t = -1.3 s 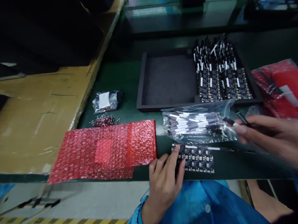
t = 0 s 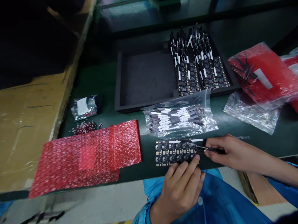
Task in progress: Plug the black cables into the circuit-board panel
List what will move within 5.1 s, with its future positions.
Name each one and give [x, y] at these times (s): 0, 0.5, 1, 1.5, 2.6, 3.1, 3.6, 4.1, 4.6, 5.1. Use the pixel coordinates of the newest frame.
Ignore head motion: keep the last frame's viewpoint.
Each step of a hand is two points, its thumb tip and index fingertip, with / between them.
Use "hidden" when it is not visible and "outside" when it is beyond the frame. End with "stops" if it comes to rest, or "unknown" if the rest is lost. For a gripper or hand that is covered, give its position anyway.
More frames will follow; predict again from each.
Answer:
black tweezers: [210, 149] [210, 149] [218, 135] [207, 150] [204, 150] [204, 150] [204, 150] [204, 150] [210, 143] [207, 151]
black cable with white label: hidden hidden [216, 152] hidden hidden hidden hidden hidden [208, 153] [207, 151]
left hand: [203, 176]/[201, 170] [204, 174]/[201, 167] [204, 172]/[199, 156] [194, 178]/[193, 169] [197, 176]/[192, 170] [197, 174]/[193, 170] [198, 176]/[194, 168] [198, 175]/[195, 167] [198, 172]/[194, 158] [195, 175]/[191, 160]
right hand: [205, 153]/[214, 160] [205, 153]/[214, 159] [214, 142]/[217, 148] [199, 152]/[207, 159] [198, 152]/[205, 159] [197, 153]/[204, 160] [197, 154]/[204, 160] [197, 152]/[204, 159] [203, 147]/[204, 153] [204, 154]/[201, 151]

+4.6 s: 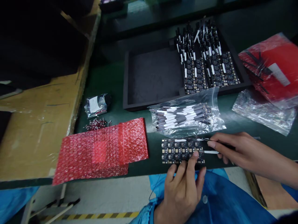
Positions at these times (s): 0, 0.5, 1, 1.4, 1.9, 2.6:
black tweezers: [217, 142] [214, 150] [216, 152] [215, 148] stops
left hand: [204, 171]/[200, 157] [201, 173]/[197, 159] [201, 173]/[202, 161] [202, 177]/[203, 167] [203, 177]/[200, 169] [203, 174]/[200, 165]
right hand: [210, 146]/[211, 152] [210, 154]/[207, 151] [210, 153]/[208, 154] [208, 150]/[209, 156] [207, 153]/[210, 158] [206, 153]/[211, 158]

